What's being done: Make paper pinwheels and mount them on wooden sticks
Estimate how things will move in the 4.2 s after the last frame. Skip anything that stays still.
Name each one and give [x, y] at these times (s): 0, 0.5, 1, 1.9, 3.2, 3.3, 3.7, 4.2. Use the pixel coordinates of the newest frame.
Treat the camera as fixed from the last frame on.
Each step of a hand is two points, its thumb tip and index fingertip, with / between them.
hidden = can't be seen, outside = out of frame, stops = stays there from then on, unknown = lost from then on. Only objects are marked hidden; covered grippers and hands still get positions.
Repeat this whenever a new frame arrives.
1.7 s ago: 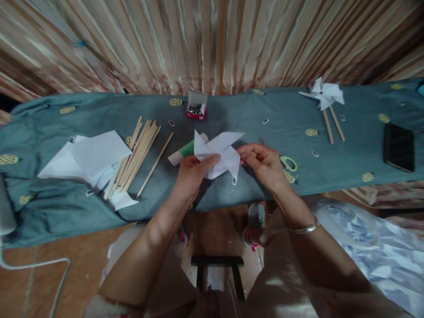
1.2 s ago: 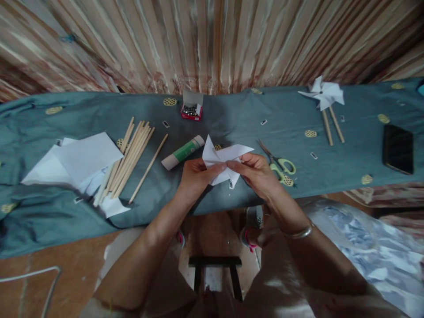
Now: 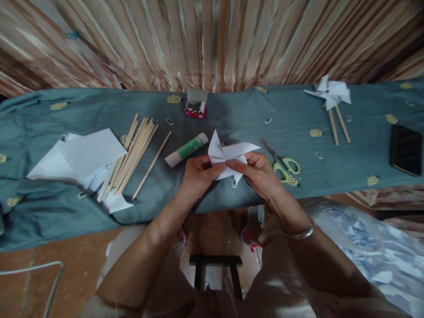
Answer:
white paper pinwheel: [228, 160] [228, 159] [226, 160] [227, 159] [216, 155] [213, 154] [206, 152] [203, 151]
left hand: [230, 166]/[227, 164] [230, 163]/[225, 161] [231, 163]/[226, 162] [228, 162]/[225, 161] [218, 158]/[215, 158] [215, 157]/[211, 156] [209, 154]/[207, 153] [207, 153]/[205, 152]
right hand: [227, 164]/[227, 161] [229, 164]/[228, 163] [230, 162]/[229, 164] [227, 167]/[226, 162] [227, 155]/[226, 156] [230, 151]/[229, 150] [214, 122]/[213, 122] [196, 108]/[194, 112]

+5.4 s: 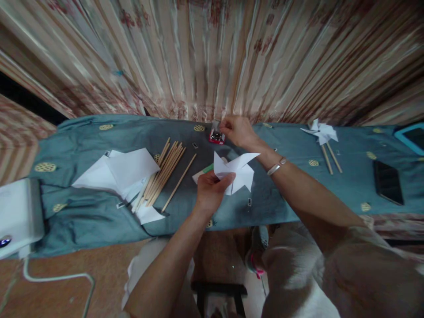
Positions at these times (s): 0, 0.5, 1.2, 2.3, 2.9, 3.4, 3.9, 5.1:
white paper pinwheel: [235, 172] [233, 166] [244, 171] [257, 182] stops
left hand: [237, 174]/[234, 174] [237, 169]/[232, 166] [247, 174]/[242, 172] [266, 186]/[258, 186] [262, 186]/[255, 184] stops
right hand: [223, 130]/[221, 131] [247, 182]/[247, 181] [248, 190]/[249, 196] [261, 189]/[261, 190] stops

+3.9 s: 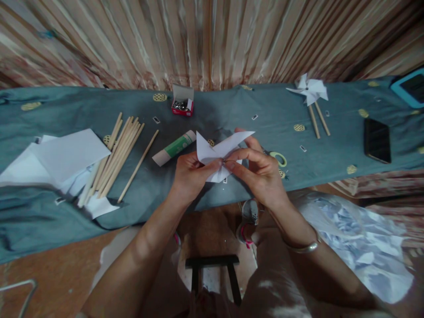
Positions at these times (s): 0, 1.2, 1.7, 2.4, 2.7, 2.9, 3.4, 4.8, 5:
right hand: [227, 163]/[226, 165] [227, 164]/[228, 166] [227, 163]/[229, 165] [229, 162]/[229, 159] [226, 164]/[233, 168] [226, 163]/[231, 165] [226, 163]/[229, 162] [222, 161]/[223, 157] [221, 161]/[221, 157]

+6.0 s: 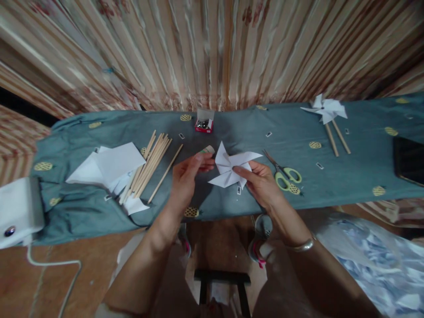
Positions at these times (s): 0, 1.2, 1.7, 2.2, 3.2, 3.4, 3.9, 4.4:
white paper pinwheel: [232, 167] [229, 192] [241, 187] [246, 184] [244, 177] [242, 181] [236, 199] [236, 206]
wooden stick: [166, 174] [212, 192] [229, 196] [230, 196] [229, 212] [229, 221] [230, 247] [229, 254]
left hand: [203, 153]/[213, 157] [221, 187]/[218, 190] [236, 192]/[230, 194] [238, 196]/[230, 194] [242, 202]/[235, 208] [242, 209]/[236, 212] [241, 231]/[238, 225] [238, 235]/[236, 230]
right hand: [232, 169]/[232, 164] [238, 195]/[236, 191] [249, 187]/[243, 181] [254, 183]/[248, 178] [247, 177]/[247, 177] [245, 182]/[243, 180] [236, 203]/[235, 199] [236, 206]/[241, 206]

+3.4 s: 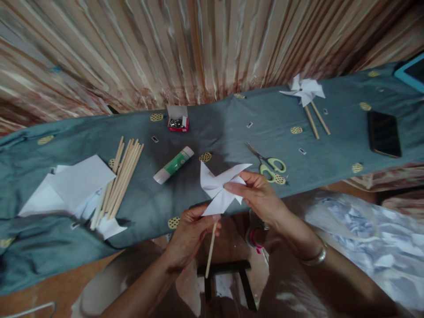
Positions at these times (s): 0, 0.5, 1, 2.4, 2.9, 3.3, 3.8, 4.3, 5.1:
white paper pinwheel: [223, 186] [219, 207] [222, 210] [223, 208] [224, 209] [222, 208] [206, 168] [198, 141] [207, 139]
wooden stick: [214, 232] [217, 260] [218, 266] [224, 258] [225, 256] [222, 261] [211, 220] [209, 186] [214, 182]
metal thumbtack: hidden hidden hidden hidden hidden hidden [206, 168] [198, 141] [207, 139]
left hand: [226, 217]/[221, 220] [227, 241]/[226, 231] [226, 244]/[225, 235] [228, 239]/[231, 236] [230, 242]/[232, 240] [229, 241]/[231, 234] [217, 202]/[216, 195] [211, 170]/[210, 169] [220, 178]/[217, 173]
right hand: [224, 188]/[224, 184] [217, 213]/[218, 205] [223, 209]/[228, 208] [223, 206]/[236, 203] [224, 206]/[233, 205] unknown

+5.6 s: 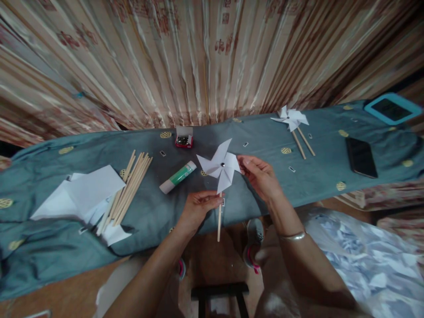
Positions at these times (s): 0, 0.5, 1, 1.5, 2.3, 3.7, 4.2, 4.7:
white paper pinwheel: [222, 164] [219, 161] [219, 155] [219, 156] [240, 174] [232, 163] [229, 161] [224, 159]
wooden stick: [220, 202] [218, 196] [219, 189] [221, 189] hidden [227, 199] [225, 197] [223, 193]
metal thumbtack: [223, 164] [219, 161] [219, 156] [219, 156] hidden [232, 163] [229, 161] [224, 159]
left hand: [228, 199]/[224, 195] [226, 196]/[220, 190] [228, 190]/[222, 185] [228, 190]/[222, 184] unknown
right hand: [242, 160]/[239, 160] [238, 166]/[239, 167] [231, 171]/[231, 175] [227, 174]/[227, 179] [267, 149]/[240, 163] [243, 155]/[241, 157] [243, 158]/[239, 159] [243, 161]/[241, 164]

